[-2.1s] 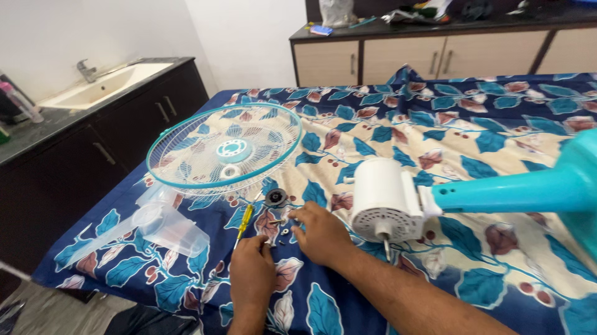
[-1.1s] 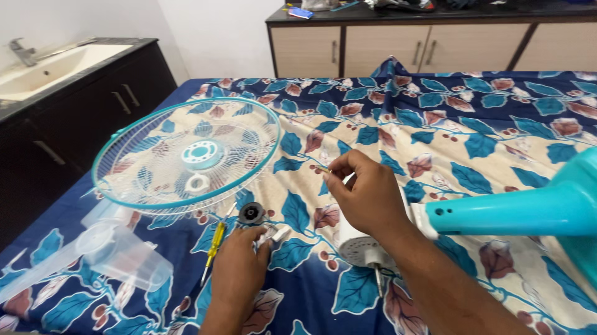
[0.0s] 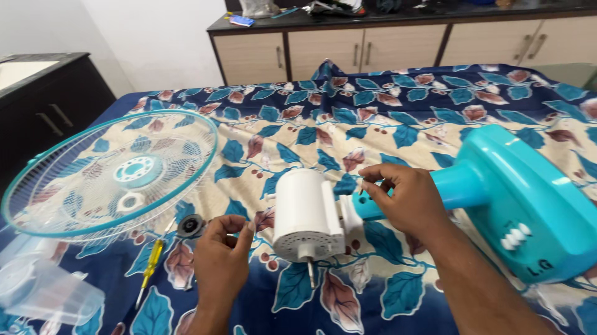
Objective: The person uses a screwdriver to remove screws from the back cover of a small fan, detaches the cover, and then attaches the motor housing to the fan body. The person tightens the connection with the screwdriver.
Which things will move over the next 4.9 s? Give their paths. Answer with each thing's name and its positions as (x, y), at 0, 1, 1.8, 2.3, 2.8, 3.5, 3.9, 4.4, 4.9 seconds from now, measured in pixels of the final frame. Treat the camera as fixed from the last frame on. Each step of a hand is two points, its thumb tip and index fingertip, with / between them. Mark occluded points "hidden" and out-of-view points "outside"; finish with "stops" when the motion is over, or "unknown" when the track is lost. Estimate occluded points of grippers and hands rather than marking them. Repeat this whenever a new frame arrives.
teal table fan body with white motor housing: (438, 191) (438, 191) (438, 191) (438, 191) (438, 191) (438, 186) (432, 192) (427, 188) (433, 184)
long metal bolt: (360, 180) (361, 198) (358, 199) (351, 194) (361, 189) (374, 180) (368, 184) (360, 187) hidden
left hand: (250, 226)/(244, 227) (257, 229)/(251, 231) (262, 233)/(255, 234) (264, 235)/(259, 234) (264, 224)/(255, 220) (350, 223)/(352, 175) (356, 223)/(346, 196) (358, 220)/(346, 195) (358, 217)/(345, 198)
right hand: (363, 185)/(363, 173) (363, 200)/(360, 196) (361, 197)/(356, 195) (356, 200)/(355, 199) (355, 207)/(352, 205) (375, 183)/(375, 176) (372, 192)/(375, 184) (365, 192)/(369, 186) (364, 196)/(362, 190)

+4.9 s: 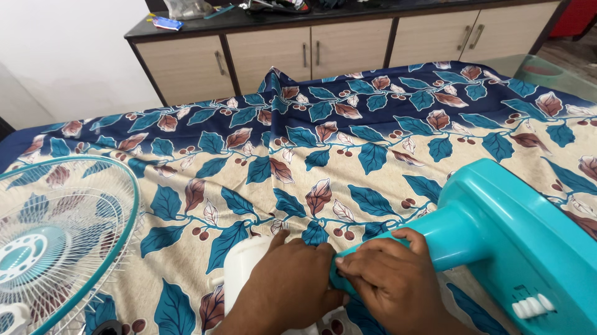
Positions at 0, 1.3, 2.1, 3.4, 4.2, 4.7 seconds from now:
teal table fan body with white motor housing: (424, 240) (421, 271) (423, 274) (406, 276) (399, 273) (388, 268)
left hand: (340, 302)/(321, 270) (218, 313)/(210, 300) outside (281, 241)/(241, 225) (329, 297)/(341, 285) (337, 295)/(340, 282)
right hand: (345, 273)/(341, 267) outside/(385, 325) (357, 309)/(343, 290) (354, 301)/(350, 291) (354, 306)/(343, 280) (308, 262)/(307, 217)

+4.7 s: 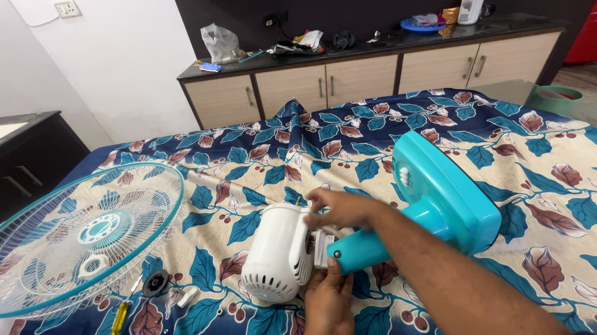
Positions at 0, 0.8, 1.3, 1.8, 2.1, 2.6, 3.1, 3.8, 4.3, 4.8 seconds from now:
teal table fan body with white motor housing: (375, 244) (386, 228) (382, 231) (379, 231) (406, 224) stops
small metal nut: hidden hidden hidden hidden (331, 227) (331, 240) hidden hidden hidden (332, 240)
left hand: (330, 260)/(335, 254) (328, 263)/(324, 249) (340, 278)/(328, 253) (335, 273)/(332, 256) (332, 273)/(330, 260) (333, 275)/(329, 258) (329, 270)/(334, 262) (329, 273)/(332, 257) (327, 272)/(333, 265) (329, 270)/(333, 269)
right hand: (304, 223)/(308, 199) (276, 228)/(279, 193) outside/(218, 323) (250, 319)/(237, 312) (335, 229)/(334, 222) (335, 242)/(332, 240) (341, 266)/(337, 241) (345, 279)/(331, 246) (347, 279)/(331, 239) (352, 270)/(338, 237)

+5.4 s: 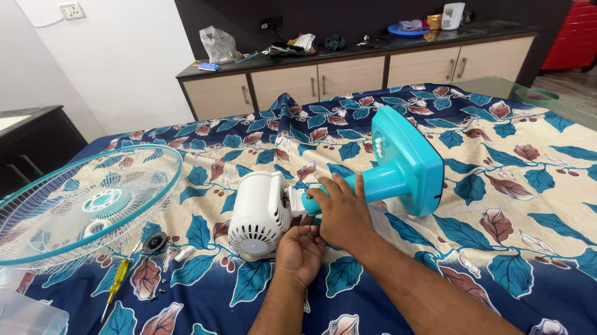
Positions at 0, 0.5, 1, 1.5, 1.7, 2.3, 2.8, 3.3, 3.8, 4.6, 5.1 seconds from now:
right hand: (326, 213)/(311, 190) (331, 215)/(312, 185) (329, 217)/(312, 190) (328, 218)/(315, 191) (327, 221)/(315, 202) (327, 215)/(318, 194) (318, 214)/(321, 180) (321, 218)/(317, 181) (323, 214)/(314, 181) (323, 214)/(317, 178) (324, 212)/(323, 176)

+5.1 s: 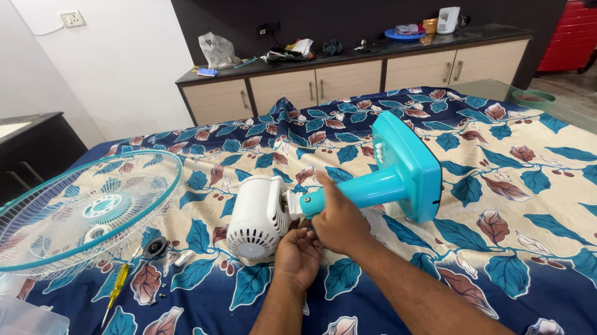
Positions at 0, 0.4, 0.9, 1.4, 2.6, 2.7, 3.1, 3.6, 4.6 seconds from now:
teal table fan body with white motor housing: (359, 192) (359, 193) (359, 194) (359, 193) (358, 196) (358, 195) (359, 195) (355, 199) (345, 200)
left hand: (305, 230)/(307, 227) (304, 230)/(307, 224) (304, 229)/(305, 225) (303, 229)/(304, 226) (303, 230)/(307, 227) (304, 230)/(306, 227) (303, 231)/(307, 229) (303, 230)/(307, 225) (213, 293)/(209, 281)
right hand: (321, 215)/(319, 180) (319, 216)/(316, 189) (322, 211)/(322, 185) (321, 214)/(317, 188) (317, 222)/(308, 185) (319, 220)/(316, 191) (316, 220)/(310, 183) (331, 234)/(327, 220) (280, 295)/(267, 285)

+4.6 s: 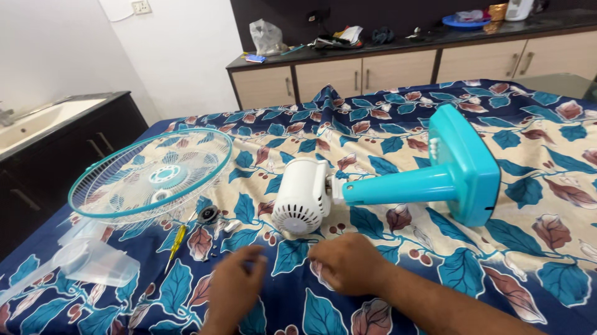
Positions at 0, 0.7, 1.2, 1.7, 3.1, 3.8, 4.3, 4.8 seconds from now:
yellow screwdriver: (176, 245) (181, 244) (214, 222) (427, 247) hidden (505, 139) (503, 157) (506, 194)
small metal nut: (351, 188) (351, 188) (351, 188) (351, 188) (350, 186) (358, 201) (361, 203) (362, 213)
left hand: (263, 259)/(259, 248) (176, 258)/(171, 260) (197, 239)/(202, 244) (318, 235)/(282, 214) (286, 176)/(284, 199) (308, 181)/(304, 186) (316, 193)/(295, 165) (316, 211)/(301, 154)
right hand: (324, 269)/(313, 258) (293, 286)/(296, 281) (298, 265)/(309, 224) (408, 225)/(398, 220) (507, 129)/(493, 147) (465, 158)/(487, 136) (462, 172)/(489, 146) (464, 196)/(496, 178)

